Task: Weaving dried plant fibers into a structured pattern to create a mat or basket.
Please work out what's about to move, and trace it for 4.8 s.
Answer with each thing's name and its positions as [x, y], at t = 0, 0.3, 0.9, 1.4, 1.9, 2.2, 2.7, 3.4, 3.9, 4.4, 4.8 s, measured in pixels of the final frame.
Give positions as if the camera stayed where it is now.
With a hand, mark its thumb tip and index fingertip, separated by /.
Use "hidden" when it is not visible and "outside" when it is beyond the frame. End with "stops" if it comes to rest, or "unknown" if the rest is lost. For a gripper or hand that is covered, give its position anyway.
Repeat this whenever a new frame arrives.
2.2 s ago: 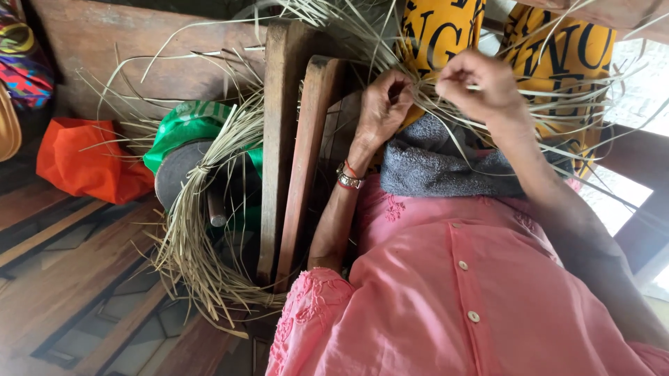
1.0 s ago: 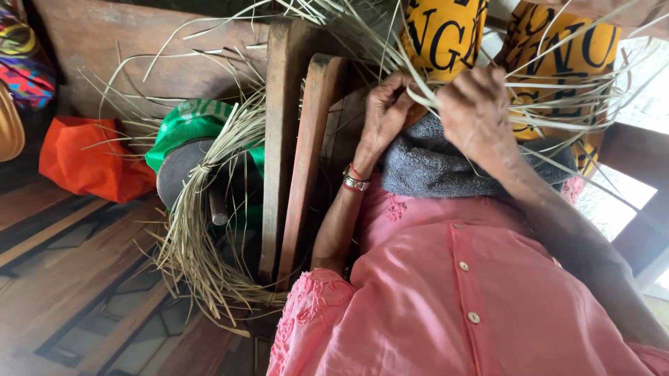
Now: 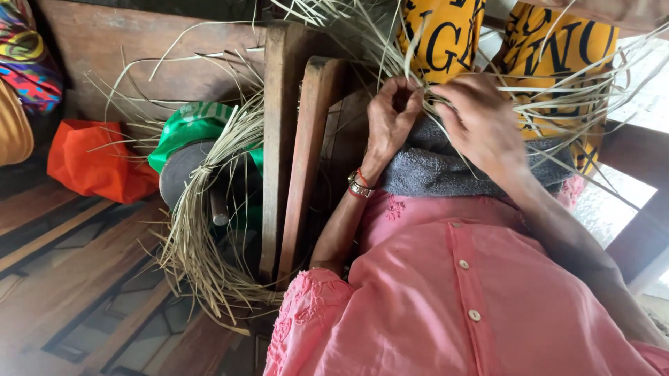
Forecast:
partly woven fiber piece with loose ends: [424, 92] [418, 91] [414, 94] [420, 92] [421, 88] [411, 88] [417, 91] [413, 98] [416, 98] [409, 94] [417, 97]
left hand: [418, 96]/[418, 90] [418, 104]/[418, 93] [416, 107]/[419, 93] [424, 103]/[419, 89] [417, 96]/[419, 88] [411, 92]/[394, 81] [409, 93]/[410, 91] [404, 102]/[409, 98] [406, 96]/[406, 92] [404, 107]/[407, 99] [405, 106]/[410, 105]
right hand: [441, 105]/[439, 90] [422, 101]/[422, 83] [412, 109]/[429, 101] [647, 96]/[626, 94] [427, 90]/[429, 83] [423, 97]/[413, 86] [431, 99]/[427, 87] [431, 114]/[422, 106] [434, 112]/[425, 105] [424, 110]/[411, 93] [423, 113]/[425, 112]

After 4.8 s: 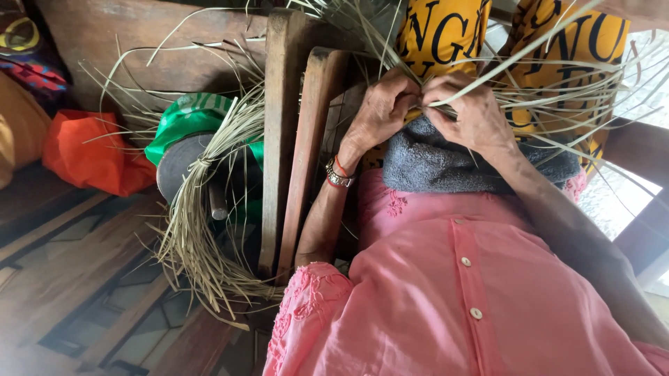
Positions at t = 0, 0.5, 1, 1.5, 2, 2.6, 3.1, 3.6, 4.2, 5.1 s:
left hand: [408, 99]/[414, 98] [418, 98]/[423, 97] [415, 97]/[419, 99] [415, 97]/[419, 98] [419, 99]/[421, 94] [421, 94]/[421, 89] [422, 92]/[421, 88] [421, 93]/[421, 87] [425, 95]/[428, 82] [427, 89]/[419, 81]
right hand: [426, 107]/[429, 105] [445, 107]/[443, 110] [436, 100]/[438, 101] [431, 99]/[432, 97] [454, 89]/[457, 90] [436, 84]/[441, 80] [439, 109]/[443, 96] [641, 73]/[641, 31] [433, 95]/[434, 71] [577, 87]/[551, 107]

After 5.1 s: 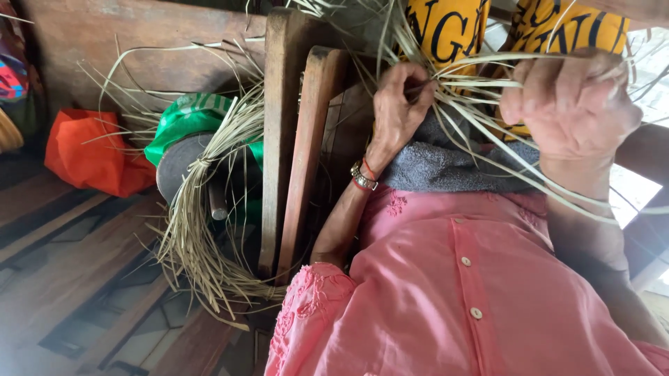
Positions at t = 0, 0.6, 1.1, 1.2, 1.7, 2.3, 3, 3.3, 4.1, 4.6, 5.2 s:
partly woven fiber piece with loose ends: [435, 84] [425, 88] [419, 84] [418, 82] [414, 77] [419, 81] [423, 88] stops
left hand: [431, 87]/[423, 79] [427, 71]/[414, 70] [405, 87]/[411, 81] [404, 88]/[412, 78] [405, 88]/[411, 74] [413, 89]/[415, 83] [411, 89]/[419, 86] [418, 92]/[419, 92] [416, 95]/[418, 92] [413, 94]/[416, 91] [423, 94]/[417, 96]
right hand: [585, 85]/[558, 106] [454, 122]/[455, 74] [441, 89]/[433, 70] [443, 91]/[429, 70] [425, 78]/[416, 61] [425, 76]/[421, 69] [430, 105]/[432, 99] [430, 111]/[431, 107] [432, 107]/[433, 106] [427, 90]/[425, 86] [427, 86]/[424, 84]

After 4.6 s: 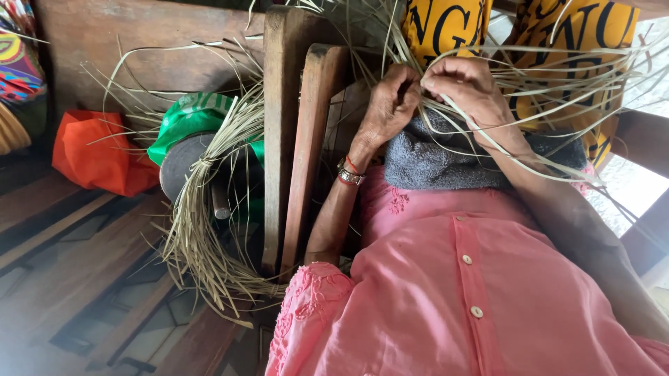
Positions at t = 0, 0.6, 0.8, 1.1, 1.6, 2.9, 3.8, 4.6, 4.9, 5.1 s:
partly woven fiber piece with loose ends: [422, 88] [424, 88] [424, 91] [420, 98] [418, 93] [413, 98] [408, 93] stops
left hand: [412, 91]/[416, 89] [422, 91]/[417, 93] [423, 94]/[421, 92] [416, 95]/[419, 95] [416, 95]/[421, 96] [413, 107]/[414, 102] [411, 102]/[417, 100] [411, 104]/[409, 103] stops
right hand: [427, 87]/[424, 83] [427, 83]/[424, 81] [431, 90]/[430, 88] [433, 114]/[433, 115] [428, 102]/[424, 103] [427, 115]/[430, 119] [420, 102]/[418, 105] [434, 77]/[423, 77] [419, 86]/[412, 72] [411, 91]/[408, 89]

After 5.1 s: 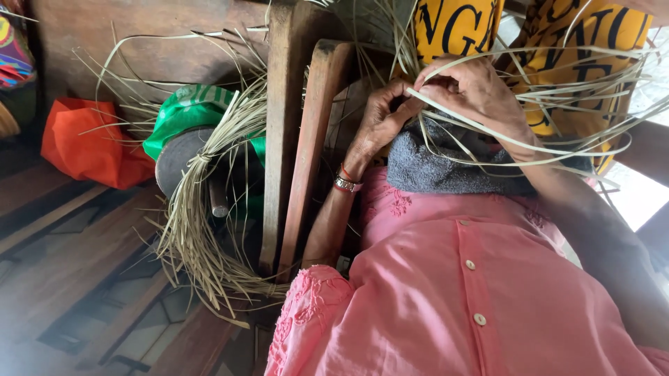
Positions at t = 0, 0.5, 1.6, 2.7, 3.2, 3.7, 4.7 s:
partly woven fiber piece with loose ends: [420, 94] [418, 98] [417, 102] [474, 109] stops
left hand: [421, 105]/[419, 104] [418, 105]/[417, 106] [421, 103]/[420, 104] outside [460, 8]/outside [484, 28]/outside [492, 38]/[508, 17]
right hand: [421, 92]/[419, 90] [419, 85]/[414, 85] [432, 111]/[433, 116] [431, 146]/[427, 134] outside outside outside

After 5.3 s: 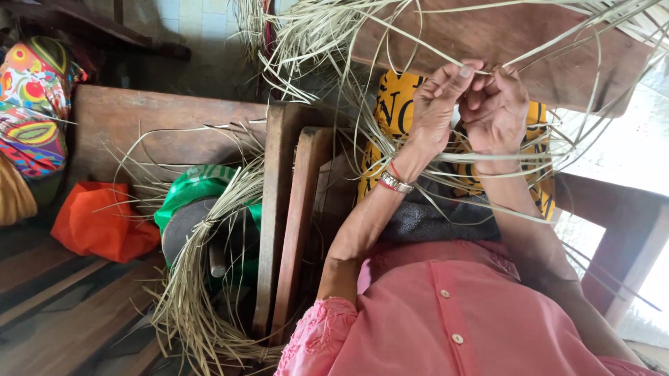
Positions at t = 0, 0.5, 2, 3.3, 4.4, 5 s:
long dried fiber strand: [491, 72] [503, 68] [445, 112] [446, 109] [443, 127] [415, 102]
left hand: [467, 82]/[471, 68] [377, 116]/[374, 103] [331, 213]/[335, 210] [269, 219]/[273, 227] [414, 158]/[422, 158] [302, 120]/[264, 107]
right hand: [503, 73]/[495, 75] [527, 60]/[525, 58] [497, 62]/[494, 65] outside/[599, 1] [427, 142]/[429, 144] [452, 104]/[450, 106]

